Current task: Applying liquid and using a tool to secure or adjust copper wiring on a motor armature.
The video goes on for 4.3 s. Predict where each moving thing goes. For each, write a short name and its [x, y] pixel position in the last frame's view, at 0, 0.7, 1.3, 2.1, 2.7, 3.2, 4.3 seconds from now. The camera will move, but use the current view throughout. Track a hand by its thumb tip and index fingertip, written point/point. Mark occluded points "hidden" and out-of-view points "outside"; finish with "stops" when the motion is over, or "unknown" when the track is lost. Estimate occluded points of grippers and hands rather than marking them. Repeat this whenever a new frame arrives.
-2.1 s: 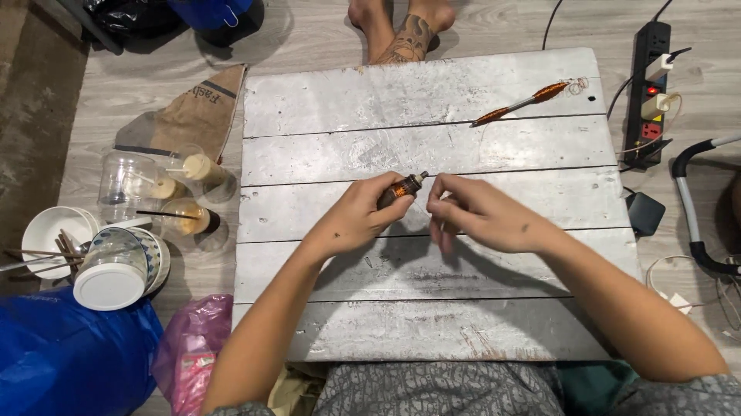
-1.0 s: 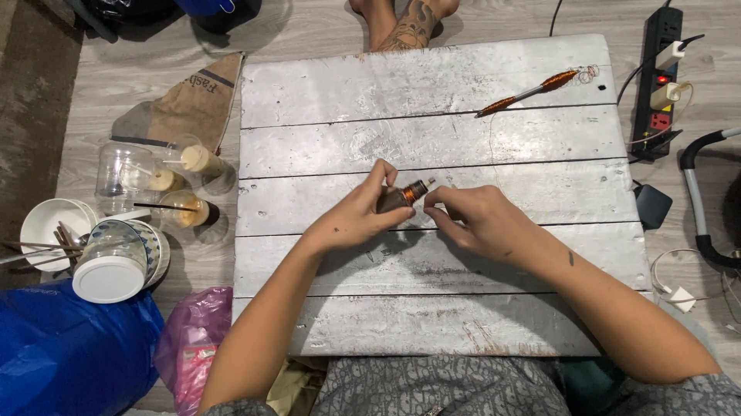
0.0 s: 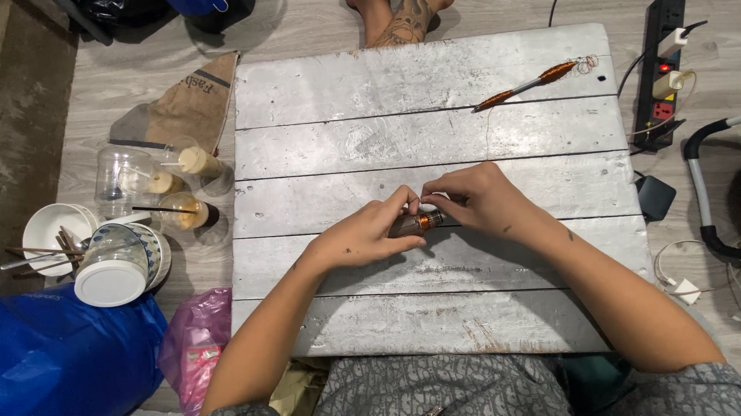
motor armature with copper windings: [403, 226] [393, 209] [387, 190] [398, 210] [400, 210] [393, 200] [405, 228]
thin rod wound with copper wire: [526, 86] [526, 86] [526, 86] [526, 86] [526, 86] [526, 86] [518, 109]
left hand: [416, 242]/[408, 217] [410, 222]/[401, 197] [404, 202]/[392, 178] [417, 223]/[409, 196] [417, 222]/[408, 202] [408, 215]/[404, 184] [418, 245]/[411, 211]

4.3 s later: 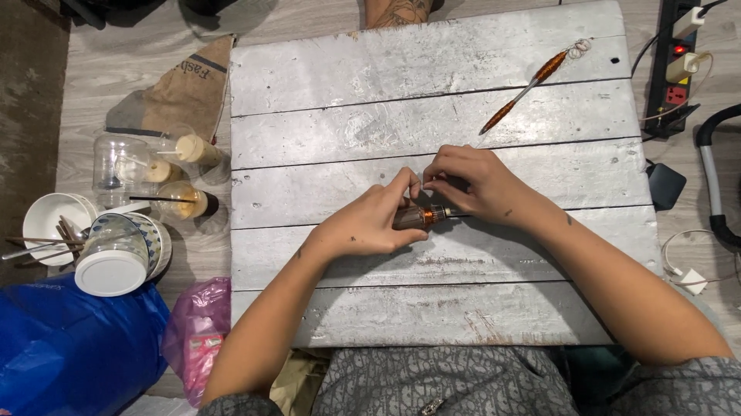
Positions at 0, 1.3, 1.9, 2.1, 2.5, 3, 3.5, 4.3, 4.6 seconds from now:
motor armature with copper windings: [406, 217] [389, 187] [396, 200] [387, 187] [390, 195] [392, 218] [387, 195] [373, 167] [350, 141]
thin rod wound with copper wire: [526, 90] [505, 114] [466, 141] [464, 144] [457, 149] [459, 174] [462, 184] [459, 169] [466, 156]
left hand: [420, 234]/[412, 199] [408, 201]/[398, 170] [409, 213]/[401, 182] [403, 200]/[391, 168] [405, 209]/[396, 171] [405, 238]/[395, 205] [396, 211]/[393, 185] [393, 163]/[398, 165] [359, 135]/[371, 136]
right hand: [432, 184]/[428, 182] [430, 192]/[429, 190] [429, 198]/[428, 195] [427, 197]/[423, 195] [430, 191]/[424, 186] [418, 195]/[420, 193] [417, 198]/[411, 194] [428, 177]/[424, 165] [445, 155]/[434, 140]

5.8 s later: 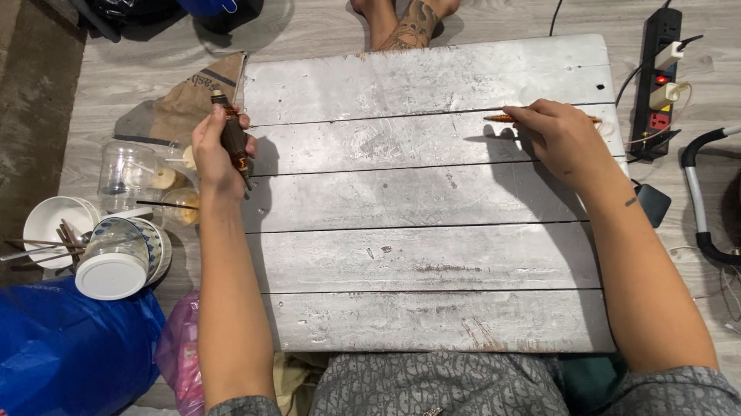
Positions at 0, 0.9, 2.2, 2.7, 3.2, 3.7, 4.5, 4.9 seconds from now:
motor armature with copper windings: [233, 138] [176, 142] [295, 178] [363, 182] [383, 204] [391, 211] [390, 218] [374, 209]
thin rod wound with copper wire: [542, 119] [566, 108] [505, 113] [490, 108] stops
left hand: [216, 106]/[236, 109] [147, 115]/[168, 115] [306, 153]/[317, 165] [383, 177]/[387, 188] [412, 214]/[409, 194] [399, 227]/[395, 194] [401, 236]/[396, 200] [389, 225]/[380, 183]
right hand: [520, 127]/[508, 108] [546, 117]/[534, 104] [504, 138]/[486, 128] [454, 168]/[444, 163] [417, 206]/[419, 209] [420, 211]/[415, 207] [423, 210]/[418, 209] [415, 221]/[413, 227]

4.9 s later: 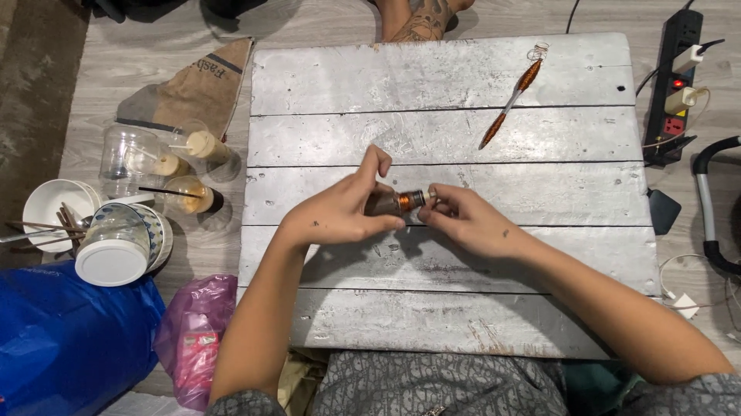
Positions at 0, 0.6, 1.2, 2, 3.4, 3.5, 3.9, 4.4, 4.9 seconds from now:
motor armature with copper windings: [383, 205] [387, 188] [394, 204] [401, 210] [402, 192] [399, 186] [408, 206] [408, 210] [397, 193]
thin rod wound with copper wire: [511, 104] [511, 104] [511, 104] [511, 104] [504, 133] [503, 134] [495, 138] [472, 161] [466, 163]
left hand: [397, 222]/[390, 179] [397, 202]/[385, 166] [409, 221]/[395, 181] [412, 225]/[407, 190] [416, 203]/[404, 169] [413, 197]/[399, 164] [424, 222]/[415, 181] [417, 225]/[414, 187] [418, 208]/[413, 193]
right hand: [423, 218]/[421, 224] [430, 218]/[429, 216] [437, 208]/[428, 204] [429, 208]/[428, 203] [434, 202]/[432, 197] [436, 200]/[432, 195] [441, 193]/[439, 192] [434, 200]/[432, 200] [432, 204]/[428, 202]

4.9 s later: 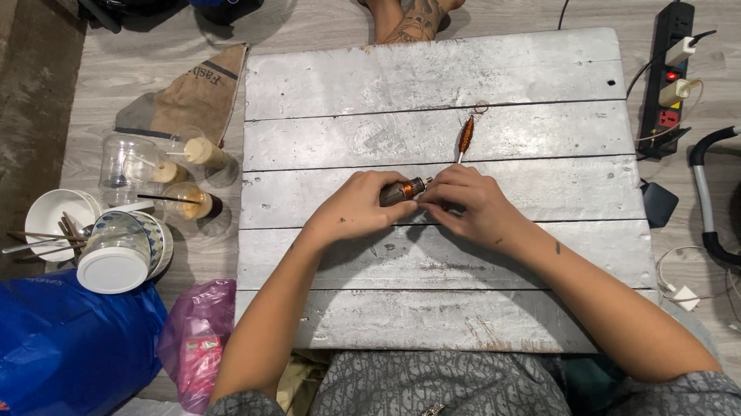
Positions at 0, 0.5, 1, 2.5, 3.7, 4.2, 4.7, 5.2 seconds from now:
motor armature with copper windings: [391, 194] [388, 184] [383, 181] [266, 152] [400, 216] [382, 192] [404, 226] [392, 198]
thin rod wound with copper wire: [457, 163] [444, 163] [466, 155] [538, 112] [537, 118] [537, 118] [536, 126] [533, 147]
left hand: [412, 208]/[407, 194] [408, 188]/[404, 187] [402, 184]/[399, 182] [274, 127]/[284, 133] [413, 236]/[404, 197] [398, 206]/[382, 170] [412, 244]/[409, 200] [412, 213]/[393, 175]
right hand: [427, 204]/[423, 203] [457, 173]/[438, 158] [454, 160]/[449, 153] [533, 117]/[521, 106] [426, 193]/[419, 189] [423, 213]/[420, 207] [431, 188]/[431, 184] [426, 214]/[425, 213]

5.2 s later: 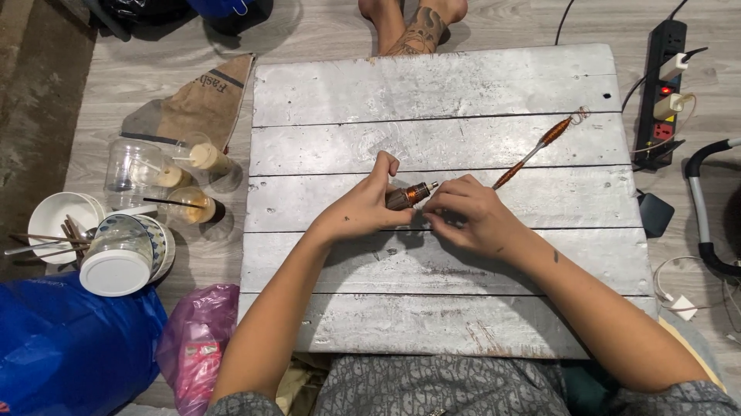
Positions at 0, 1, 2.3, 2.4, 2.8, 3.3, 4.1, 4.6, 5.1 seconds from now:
motor armature with copper windings: [396, 200] [400, 204] [374, 174] [364, 169] [294, 155] [237, 150] [363, 179] [385, 197] [403, 219]
thin rod wound with copper wire: [533, 153] [487, 169] [485, 160] [496, 155] [542, 129] [572, 116] [573, 123] stops
left hand: [415, 215]/[397, 178] [417, 221]/[404, 183] [396, 180]/[396, 184] [388, 172]/[388, 176] [309, 135]/[313, 142] [242, 135]/[252, 138] [394, 183]/[389, 185] [406, 211]/[415, 183] [413, 237]/[408, 204]
right hand: [429, 216]/[428, 216] [427, 209]/[425, 206] [474, 170]/[461, 163] [481, 165]/[468, 153] [535, 131]/[514, 128] [563, 120]/[550, 105] [425, 208]/[420, 186] [417, 212]/[419, 211] [425, 205]/[420, 200]

